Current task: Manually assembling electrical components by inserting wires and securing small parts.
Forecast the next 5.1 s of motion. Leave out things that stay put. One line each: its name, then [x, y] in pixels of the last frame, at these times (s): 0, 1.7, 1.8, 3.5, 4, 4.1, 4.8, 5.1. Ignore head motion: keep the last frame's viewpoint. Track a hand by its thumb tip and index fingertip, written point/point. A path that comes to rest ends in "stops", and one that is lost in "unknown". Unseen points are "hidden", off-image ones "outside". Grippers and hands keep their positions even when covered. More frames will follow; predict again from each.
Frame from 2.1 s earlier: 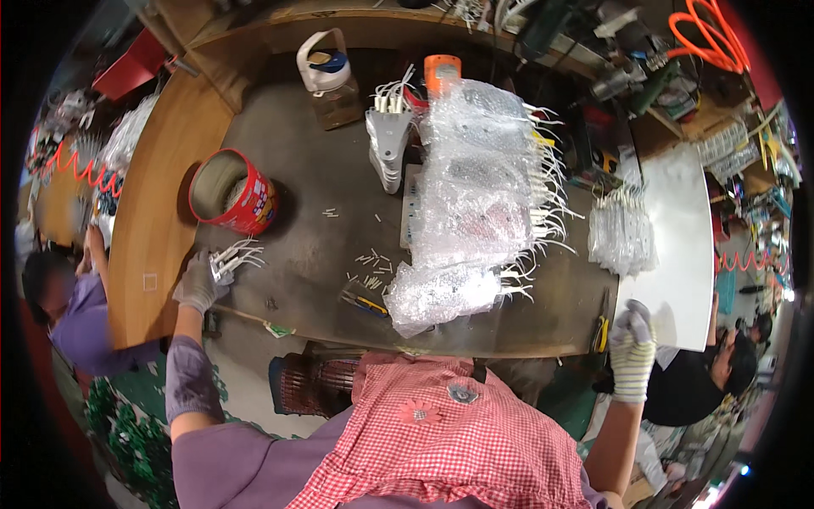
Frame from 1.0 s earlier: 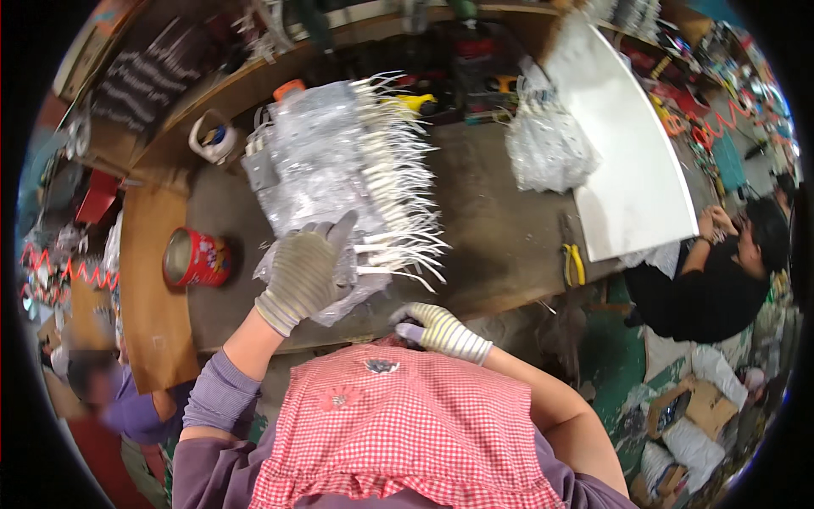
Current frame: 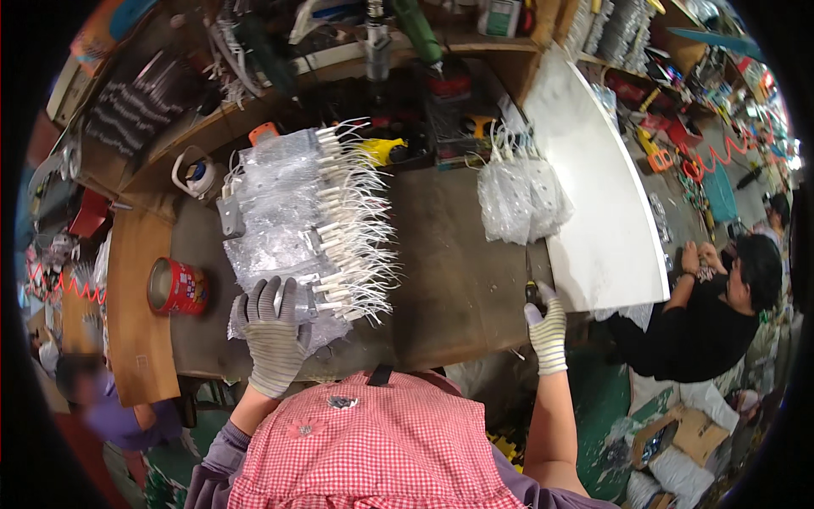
yellow-handled pliers: [532, 286] [542, 186] stops
paintbrush with orange handle: hidden [425, 285] [474, 386] [521, 347] [546, 280] [560, 356] [498, 382] [474, 332]
left hand: [304, 323]/[288, 280] [303, 401]/[294, 385] [318, 400]/[316, 386] [524, 347]/[520, 337] [539, 298]/[541, 292] [541, 350]/[545, 344] [496, 402]/[491, 384] [436, 373]/[432, 351]
right hand: [529, 307]/[541, 283] [456, 291]/[457, 280] [505, 374]/[509, 366] [565, 429]/[559, 424] [559, 430]/[554, 423] [560, 430]/[556, 423] [499, 379]/[490, 357] [514, 289]/[505, 296]

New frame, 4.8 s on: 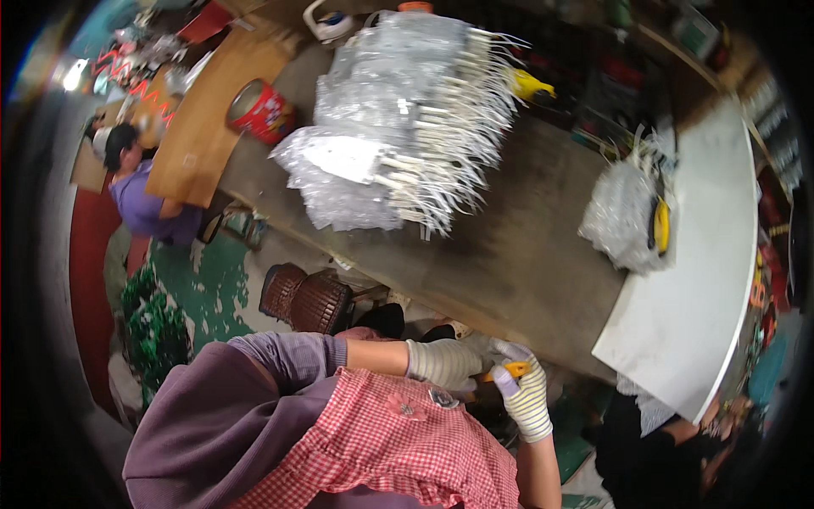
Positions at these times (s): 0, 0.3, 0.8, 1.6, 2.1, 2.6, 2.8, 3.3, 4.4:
paintbrush with orange handle: [493, 373] [512, 309] [535, 249] stops
yellow and blue utility knife: hidden hidden [346, 213] [328, 228] [477, 278] hidden hidden hidden hidden
bunch of small white tube pieces: hidden hidden [342, 181] [342, 181] [342, 181] [367, 198] [360, 182] [357, 175] [335, 187]
left hand: [476, 391]/[485, 370] [446, 322]/[458, 299] [329, 210]/[337, 202] [324, 233]/[328, 223] [335, 220]/[337, 196] [356, 220]/[367, 205] [345, 195]/[353, 185] [348, 164]/[357, 158] [262, 133]/[262, 123]
right hand: [496, 371]/[504, 344] [572, 297]/[559, 297] [465, 299]/[459, 295] [377, 277]/[387, 268] [480, 273]/[493, 271] [358, 273]/[371, 266] [332, 245]/[342, 232] [324, 205]/[335, 186] [347, 206]/[357, 185]

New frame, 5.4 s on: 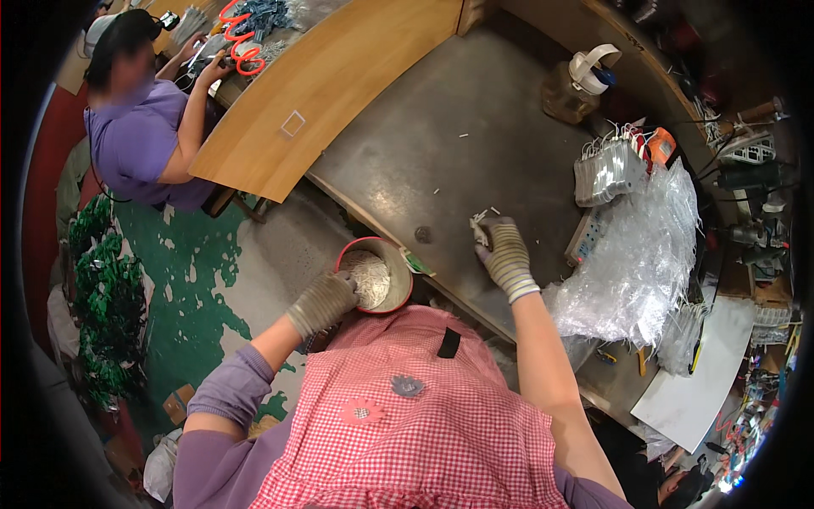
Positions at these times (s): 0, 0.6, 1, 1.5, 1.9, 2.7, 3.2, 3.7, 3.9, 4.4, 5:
red tin can: [374, 275] [384, 277] [375, 275] [383, 279] [385, 279] [387, 285] [387, 284] [367, 281] [333, 271] [303, 301] [337, 359]
left hand: [346, 305]/[346, 300] [355, 300]/[353, 298] [364, 298]/[365, 294] [359, 303]/[359, 302] [358, 303]/[357, 301] [359, 311]/[357, 308] [361, 311]/[360, 307] [344, 316]/[340, 310] [326, 312]/[323, 304] [319, 331]/[312, 328] [358, 387]/[352, 383]
right hand: [476, 249]/[480, 222] [491, 211]/[489, 193] [395, 273]/[387, 262] [453, 162]/[458, 157] [468, 142]/[468, 135] [516, 305]/[524, 292] [412, 265]/[417, 255] [477, 271]/[475, 263] [498, 297]/[495, 294] [487, 291]/[482, 288] [499, 284]/[491, 280]

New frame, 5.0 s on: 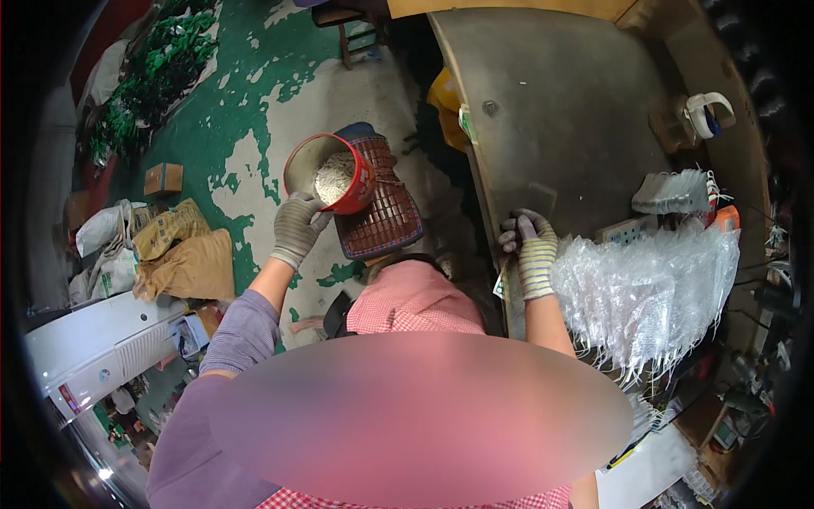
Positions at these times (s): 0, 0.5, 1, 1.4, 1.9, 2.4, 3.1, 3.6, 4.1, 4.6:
red tin can: [329, 174] [267, 221] [288, 253] [292, 260] [297, 267] [292, 251] [282, 213] [389, 260] [539, 390] [591, 449]
left hand: [325, 215]/[324, 207] [292, 273]/[287, 268] [291, 300]/[287, 293] [311, 311]/[309, 309] [305, 316]/[305, 316] [305, 262]/[311, 264] [278, 266]/[275, 260] [324, 262]/[330, 259] [414, 349]/[428, 347] [500, 395]/[504, 396]
right hand: [521, 215]/[516, 210] [447, 269]/[434, 257] [493, 217]/[496, 215] [515, 191]/[520, 190] [501, 189]/[507, 185] [444, 193]/[446, 189] [424, 176]/[419, 184] [528, 342]/[524, 335] [568, 371]/[566, 368] [579, 418]/[576, 411]

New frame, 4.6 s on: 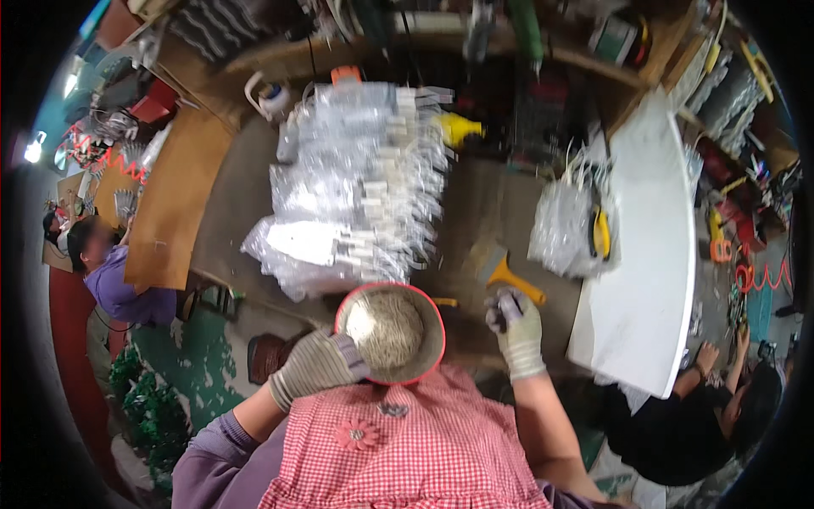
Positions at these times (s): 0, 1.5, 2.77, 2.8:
left hand: [353, 377]/[357, 374] [280, 263]/[265, 250] [271, 263]/[263, 249] [270, 262]/[262, 249]

